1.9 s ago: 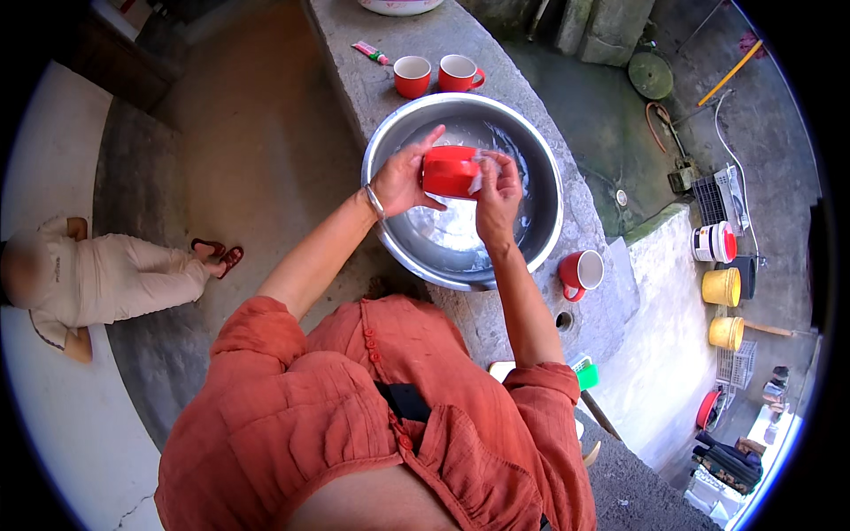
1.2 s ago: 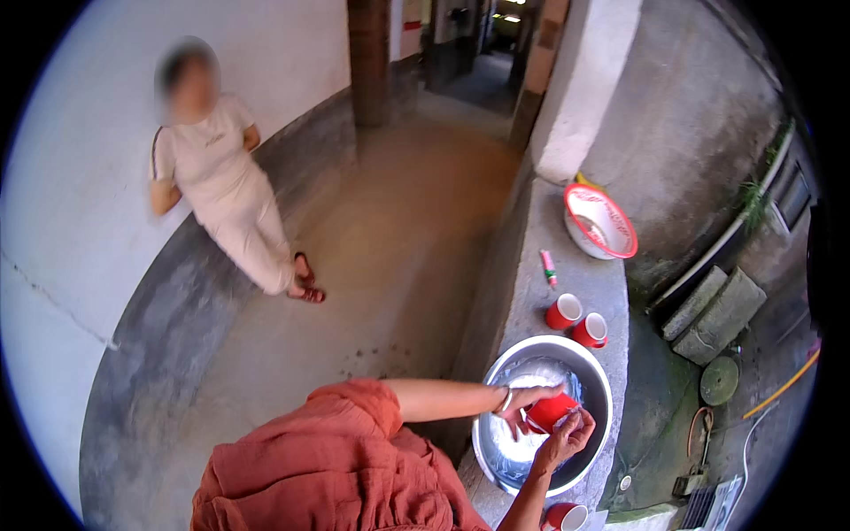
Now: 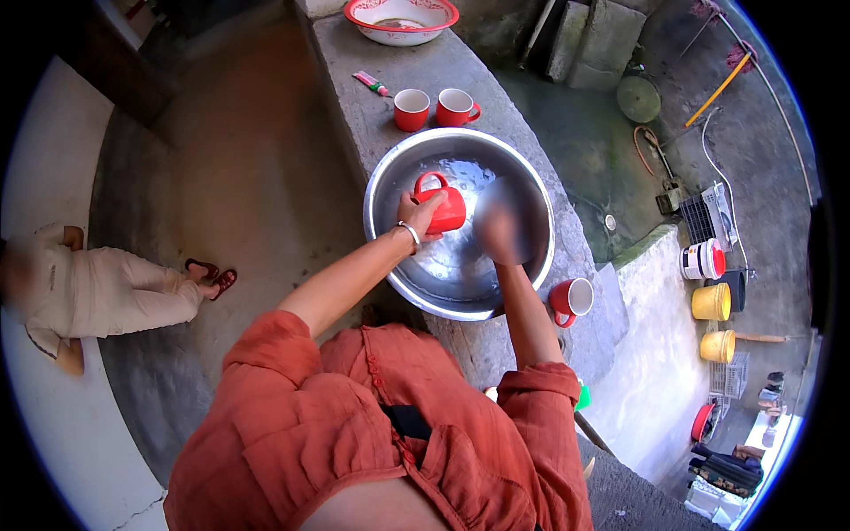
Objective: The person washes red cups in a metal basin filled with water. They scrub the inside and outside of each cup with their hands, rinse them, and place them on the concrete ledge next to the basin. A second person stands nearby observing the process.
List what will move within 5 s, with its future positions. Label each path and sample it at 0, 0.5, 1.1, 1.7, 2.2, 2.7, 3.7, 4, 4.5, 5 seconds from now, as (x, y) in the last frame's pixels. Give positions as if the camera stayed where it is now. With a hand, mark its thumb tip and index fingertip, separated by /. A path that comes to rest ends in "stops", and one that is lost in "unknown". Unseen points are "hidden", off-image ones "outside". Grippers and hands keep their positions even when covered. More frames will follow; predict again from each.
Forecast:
red cup with white interior: (442, 208) (438, 207) (448, 206) (455, 214) (459, 218) (438, 215) (451, 222) (454, 223) (456, 211) (442, 198)
left hand: (446, 193)/(423, 195) (441, 179)/(452, 186) (446, 186)/(446, 185) (438, 169)/(468, 185) (447, 181)/(463, 194) (442, 191)/(420, 193) (449, 194)/(451, 201) (458, 194)/(460, 204) (446, 175)/(472, 198) (436, 174)/(441, 179)
right hand: (481, 209)/(486, 204) (443, 221)/(437, 215) (442, 226)/(436, 213) (463, 257)/(464, 242) (465, 255)/(466, 243) (473, 248)/(475, 229) (448, 217)/(438, 215) (452, 220)/(441, 216) (455, 213)/(451, 208) (443, 222)/(452, 200)

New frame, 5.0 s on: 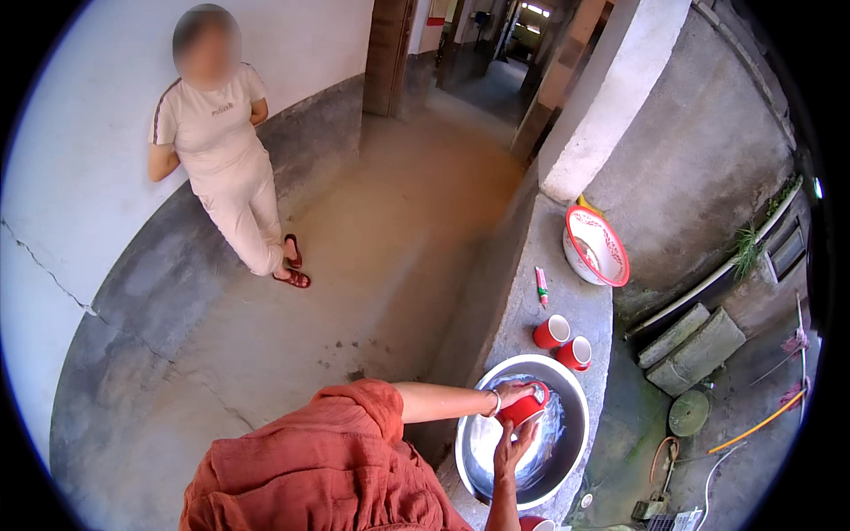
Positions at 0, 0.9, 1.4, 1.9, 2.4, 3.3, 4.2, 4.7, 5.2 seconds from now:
red cup with white interior: (523, 406) (533, 416) (522, 418) (523, 420) (513, 415) (524, 415) (522, 418) (514, 423) (515, 412)
left hand: (535, 389)/(531, 393) (537, 406)/(535, 399) (533, 399)/(523, 403) (533, 395)/(532, 400) (526, 393)/(522, 411) (539, 399)/(534, 410) (533, 392)/(534, 408) (535, 398)/(530, 414) (521, 391)/(517, 399)
right hand: (512, 422)/(528, 413) (549, 422)/(542, 415) (541, 421)/(532, 414) (546, 421)/(535, 415) (501, 431)/(509, 420) (509, 431)/(515, 422) (526, 428)/(525, 426) (500, 441)/(509, 431) (535, 441)/(543, 439)

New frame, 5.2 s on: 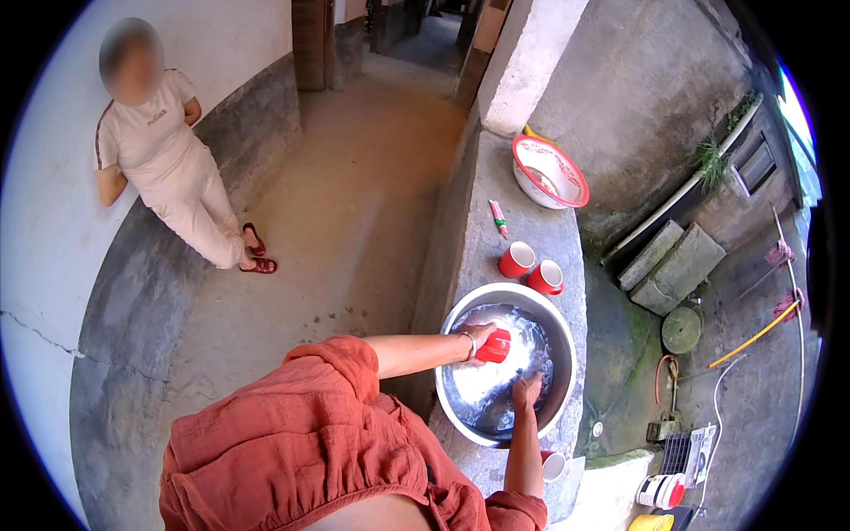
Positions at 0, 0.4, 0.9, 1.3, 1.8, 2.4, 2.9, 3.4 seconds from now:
red cup with white interior: (493, 345) (481, 356) (482, 359) (489, 364) (495, 360) (496, 355) (497, 351) (490, 359)
left hand: (494, 322)/(493, 332) (494, 342)/(474, 333) (496, 355)/(478, 333) (503, 356)/(487, 339) (495, 370)/(502, 339) (506, 358)/(502, 327) (504, 328)/(508, 340) (506, 343)/(493, 341)
right hand: (523, 371)/(531, 368) (501, 344)/(497, 342) (504, 355)/(493, 352) (525, 357)/(520, 359) (516, 354)/(498, 348) (520, 352)/(502, 346) (523, 358)/(512, 347) (522, 364)/(518, 364)

